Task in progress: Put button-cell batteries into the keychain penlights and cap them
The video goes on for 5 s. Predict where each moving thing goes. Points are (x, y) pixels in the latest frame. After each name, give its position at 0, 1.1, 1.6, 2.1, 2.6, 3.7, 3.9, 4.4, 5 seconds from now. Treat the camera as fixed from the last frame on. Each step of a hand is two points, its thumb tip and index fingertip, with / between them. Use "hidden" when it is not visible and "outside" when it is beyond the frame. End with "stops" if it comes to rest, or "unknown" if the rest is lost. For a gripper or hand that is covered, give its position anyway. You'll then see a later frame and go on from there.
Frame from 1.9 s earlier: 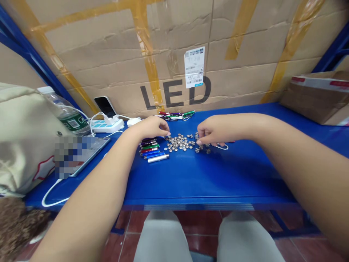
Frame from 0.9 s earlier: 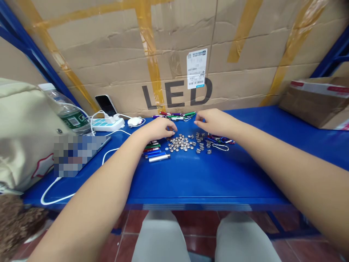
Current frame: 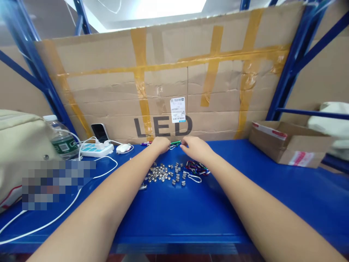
silver penlight: hidden (156, 151) (155, 149) (154, 156) (162, 151) (165, 159) (166, 161) (162, 154) (160, 155)
silver carabiner clip: hidden (159, 149) (161, 147) (163, 149) (167, 145) (196, 164) hidden hidden hidden
left hand: (173, 149)/(172, 145) (156, 146)/(161, 148) (158, 148)/(159, 154) (158, 152)/(153, 160) (164, 151)/(166, 158) (166, 161)/(170, 159) (167, 162)/(172, 159) (165, 156)/(166, 155) (163, 152)/(164, 163)
right hand: (183, 146)/(183, 148) (160, 158)/(161, 159) (163, 151)/(165, 157) (163, 157)/(167, 157) (166, 149)/(169, 153) (194, 166)/(205, 168) (190, 160)/(202, 166) (167, 155)/(175, 161) (162, 152)/(165, 160)

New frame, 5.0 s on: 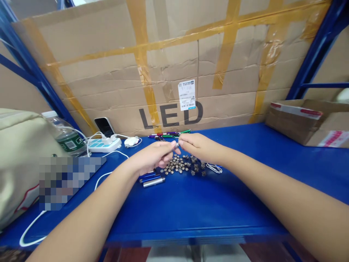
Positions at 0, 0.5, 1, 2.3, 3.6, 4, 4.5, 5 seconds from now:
silver penlight: (176, 146) (175, 147) (174, 148) (166, 161) hidden (145, 158) stops
black penlight: hidden hidden hidden (160, 140) (160, 140) (160, 140) (166, 136) (171, 139)
black carabiner clip: hidden hidden hidden (166, 144) (166, 144) (166, 144) (169, 140) (178, 139)
left hand: (179, 141)/(180, 153) (179, 144)/(177, 153) (180, 148)/(177, 152) (173, 167)/(175, 167) (153, 159)/(152, 158) (157, 141)/(159, 141) (167, 139)/(166, 138) (175, 141)/(176, 139)
right hand: (178, 142)/(182, 150) (177, 142)/(183, 150) (179, 147)/(185, 153) (200, 166)/(207, 172) (192, 159)/(197, 158) (192, 149)/(196, 151) (185, 143)/(187, 140) (182, 137)/(177, 135)

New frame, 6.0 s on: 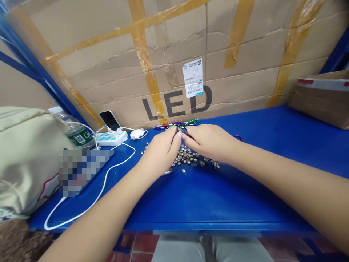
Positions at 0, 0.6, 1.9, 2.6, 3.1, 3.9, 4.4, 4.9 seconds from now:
black penlight: (178, 131) (179, 130) (185, 140) (183, 142) (183, 145) (183, 140) (181, 142) (177, 145)
black carabiner clip: (183, 130) (185, 128) (186, 134) (222, 141) hidden hidden hidden hidden
left hand: (181, 133)/(182, 140) (181, 132)/(182, 142) (186, 148)/(183, 143) (186, 145)/(186, 139) (186, 147)/(187, 144) (184, 143)/(177, 145) (184, 145)/(178, 151) (186, 141)/(185, 155)
right hand: (182, 135)/(188, 139) (183, 135)/(188, 137) (191, 140)/(193, 142) (220, 146)/(241, 151) (193, 142)/(206, 153) (183, 135)/(196, 145) (183, 141)/(193, 146) (182, 138)/(188, 145)

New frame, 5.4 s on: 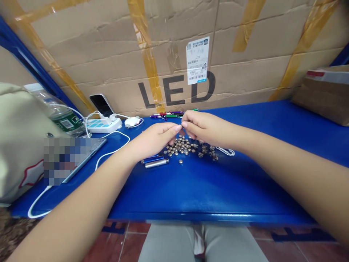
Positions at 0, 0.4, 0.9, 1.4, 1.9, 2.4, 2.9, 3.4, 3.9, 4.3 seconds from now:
black penlight: (171, 136) (168, 137) (171, 142) (170, 144) (167, 140) (158, 129) (147, 128) (151, 131) stops
left hand: (183, 127)/(176, 142) (177, 138)/(180, 142) (178, 144)/(179, 147) (178, 146)/(178, 147) (175, 143)/(174, 143) (166, 132)/(166, 132) (156, 130)/(157, 130) (157, 134)/(157, 130) (147, 131)/(147, 127) (155, 132)/(154, 127)
right hand: (182, 125)/(187, 130) (191, 136)/(201, 139) (216, 156)/(229, 149) (209, 149)/(226, 147) unknown

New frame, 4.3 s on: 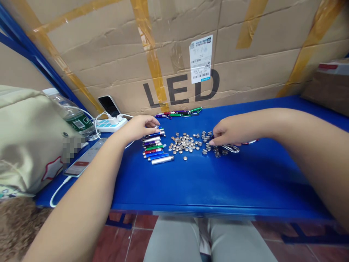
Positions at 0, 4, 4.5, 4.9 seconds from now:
left hand: (160, 130)/(159, 126) (162, 139)/(161, 140) (165, 139)/(164, 141) (155, 125)/(158, 125)
right hand: (209, 145)/(227, 147) (206, 141)/(221, 142) (206, 140)/(221, 142) unknown

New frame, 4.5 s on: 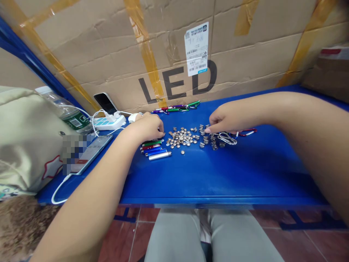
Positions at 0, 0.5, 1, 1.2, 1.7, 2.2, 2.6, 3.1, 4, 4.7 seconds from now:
purple penlight with carabiner: (158, 111) (158, 111) (164, 109) (161, 110) (167, 103) (170, 115) (175, 117) (174, 113) (175, 114) (172, 117)
left hand: (163, 134)/(162, 136) (152, 121)/(156, 120) (163, 115)/(164, 114) (163, 114)/(160, 110) (167, 105)/(169, 104) (172, 117)/(177, 112) (177, 119)/(181, 115) (177, 114)/(182, 108) (177, 117)/(182, 112) (179, 118)/(183, 110)

